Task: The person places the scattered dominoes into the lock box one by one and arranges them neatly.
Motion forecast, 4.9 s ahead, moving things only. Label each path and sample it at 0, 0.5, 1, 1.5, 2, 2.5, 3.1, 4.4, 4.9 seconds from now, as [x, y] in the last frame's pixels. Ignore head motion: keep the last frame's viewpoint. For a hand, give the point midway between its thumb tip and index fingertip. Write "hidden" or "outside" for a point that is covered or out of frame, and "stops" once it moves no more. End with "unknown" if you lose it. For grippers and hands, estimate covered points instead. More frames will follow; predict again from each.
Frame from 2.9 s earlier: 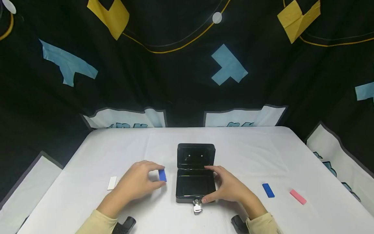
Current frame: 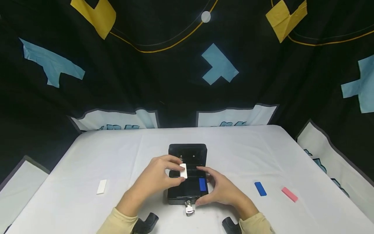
white domino: [183, 171] [197, 187] stops
white domino: [102, 187] [102, 187] [102, 187] [102, 187] [102, 184] [139, 177] [190, 185] stops
left hand: [179, 175] [190, 186] [115, 171] [99, 184] [100, 182] [137, 175] [187, 185] [172, 183] [171, 183]
right hand: [191, 183] [192, 182] [192, 183] [192, 183] [192, 183] [192, 183] [192, 183] [215, 175] [230, 190]

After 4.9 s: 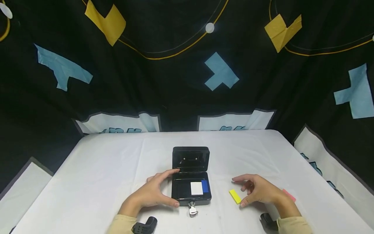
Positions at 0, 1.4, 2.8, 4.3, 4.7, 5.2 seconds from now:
yellow domino: [235, 196] [185, 185] [176, 187] stops
blue domino: [261, 190] [261, 190] hidden [253, 186] [231, 182] [205, 180]
right hand: [231, 191] [182, 185] [215, 183] [245, 188] [222, 184] [197, 181]

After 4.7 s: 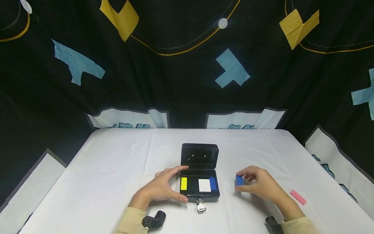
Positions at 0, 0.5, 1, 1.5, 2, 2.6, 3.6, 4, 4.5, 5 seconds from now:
blue domino: [240, 181] [214, 178] [197, 180] [190, 184] stops
pink domino: [298, 198] [298, 198] [298, 198] [298, 198] [298, 198] [298, 198] [299, 198] [299, 198] [295, 194] [267, 184]
right hand: [231, 182] [205, 178] [189, 180] [183, 184] [185, 178] [229, 181] [287, 198] [289, 197] [286, 192] [258, 185]

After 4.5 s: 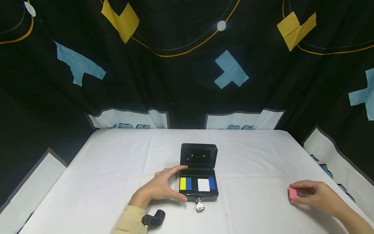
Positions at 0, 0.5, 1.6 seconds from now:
pink domino: [293, 193] [264, 183] [195, 181]
right hand: [285, 192] [256, 184] [190, 183]

